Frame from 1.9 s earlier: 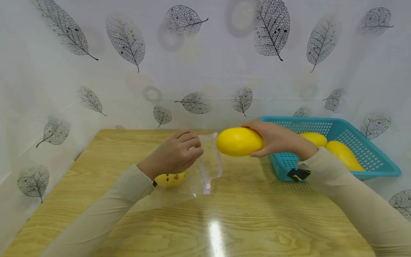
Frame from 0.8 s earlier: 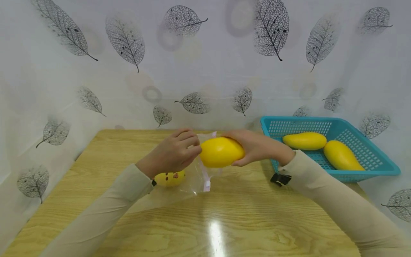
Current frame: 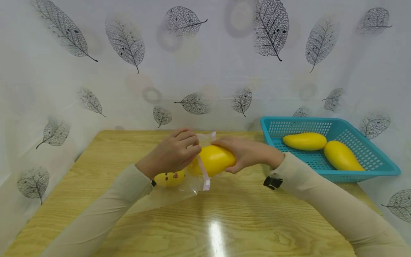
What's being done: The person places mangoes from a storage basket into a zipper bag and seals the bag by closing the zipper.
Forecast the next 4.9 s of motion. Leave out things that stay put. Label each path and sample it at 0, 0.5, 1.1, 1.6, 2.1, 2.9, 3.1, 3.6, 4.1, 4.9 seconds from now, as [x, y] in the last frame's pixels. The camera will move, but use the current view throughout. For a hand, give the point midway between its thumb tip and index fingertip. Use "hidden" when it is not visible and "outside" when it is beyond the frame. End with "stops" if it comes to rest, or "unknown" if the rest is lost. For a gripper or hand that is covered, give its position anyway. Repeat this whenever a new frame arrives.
clear zipper bag with pink zipper: [181, 178] [181, 179] [180, 179] [179, 180] [178, 177] [178, 176] [178, 177] [178, 176] [179, 171] [188, 153]
yellow mango: [170, 177] [170, 177] [170, 177] [170, 177] [170, 177] [170, 177] [170, 177] [170, 177] [163, 173] [190, 158]
yellow mango: [211, 161] [208, 165] [205, 167] [195, 176] [187, 178] [176, 184] [176, 184] [176, 184] [173, 179] [183, 174]
left hand: [196, 152] [197, 152] [197, 151] [197, 150] [193, 147] [191, 145] [190, 145] [189, 145] [189, 143] [176, 118]
right hand: [218, 157] [215, 161] [215, 162] [207, 166] [209, 168] [215, 156] [218, 152] [216, 159] [210, 145] [207, 116]

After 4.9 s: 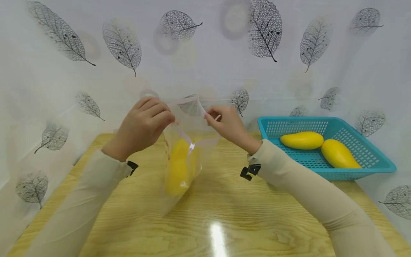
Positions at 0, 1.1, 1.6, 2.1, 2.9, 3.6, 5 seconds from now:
clear zipper bag with pink zipper: [184, 153] [181, 163] [183, 172] [188, 178] [187, 180] stops
yellow mango: [181, 156] [175, 162] [175, 172] hidden hidden hidden hidden
yellow mango: [180, 173] [173, 186] [171, 190] [169, 190] [163, 191] stops
left hand: [172, 120] [176, 133] [193, 145] [206, 155] [202, 161] stops
right hand: [204, 116] [215, 136] [226, 148] [229, 155] [253, 134] [283, 123] [296, 125]

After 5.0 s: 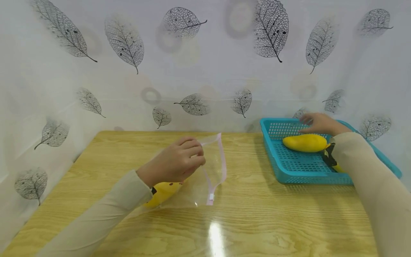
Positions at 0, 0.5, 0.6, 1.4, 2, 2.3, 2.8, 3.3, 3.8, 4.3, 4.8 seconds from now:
clear zipper bag with pink zipper: [186, 182] [185, 183] [185, 183] [185, 183] [185, 183] [186, 183] [185, 183] [184, 181] [180, 179] [174, 179] [172, 179]
yellow mango: [163, 191] [163, 191] [163, 191] [163, 191] [163, 191] [163, 191] [163, 191] [164, 192] [161, 190] [156, 189] [155, 189]
yellow mango: [305, 143] [305, 143] [305, 143] [304, 143] [303, 145] [302, 146] [303, 147] [302, 149] [300, 151] [298, 151] [296, 151]
left hand: [201, 163] [199, 164] [199, 164] [198, 165] [198, 165] [199, 166] [198, 167] [194, 169] [187, 166] [179, 167] [176, 167]
right hand: [300, 127] [302, 134] [302, 135] [302, 142] [304, 144] [303, 146] [305, 146] [302, 148] [299, 148] [294, 148] [293, 149]

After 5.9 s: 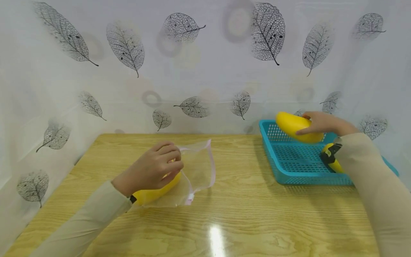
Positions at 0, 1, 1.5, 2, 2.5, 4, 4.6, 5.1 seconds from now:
yellow mango: [299, 127] [249, 128] [232, 153] [213, 168] [205, 165] [190, 181] [192, 184] [192, 185]
left hand: [178, 168] [181, 168] [181, 167] [181, 169] [183, 169] [184, 163] [185, 166] unknown
right hand: [298, 126] [254, 130] [237, 153] [220, 167] [212, 167] [204, 178] [208, 178] [214, 173]

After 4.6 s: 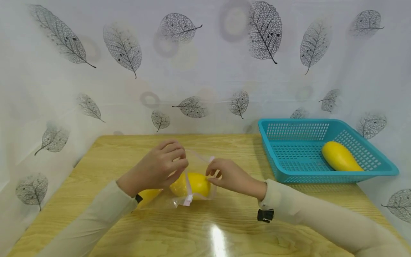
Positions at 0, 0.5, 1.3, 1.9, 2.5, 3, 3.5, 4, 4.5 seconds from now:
clear zipper bag with pink zipper: [173, 183] [174, 183] [174, 183] [184, 165] [189, 170] [190, 165] [189, 164] [192, 164] [194, 165]
yellow mango: hidden hidden hidden [178, 147] [185, 155] [185, 151] [188, 153] hidden hidden
yellow mango: [150, 193] [150, 193] [148, 194] [163, 185] [168, 183] [168, 182] [169, 182] [172, 181] [173, 181]
yellow mango: [191, 185] [191, 185] [188, 182] [195, 170] [199, 175] [198, 173] [199, 171] [201, 171] [203, 171]
right hand: [207, 179] [213, 173] [205, 151] [207, 127] [212, 136] [216, 131] [213, 127] [227, 127] [250, 118]

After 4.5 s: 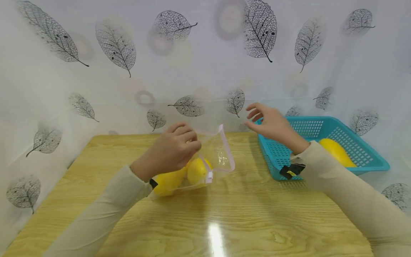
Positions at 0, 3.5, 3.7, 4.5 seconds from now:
yellow mango: [336, 153] [325, 151] [318, 150] [304, 146]
left hand: [195, 148] [199, 155] stops
right hand: [246, 117] [322, 145] [317, 143] [299, 141]

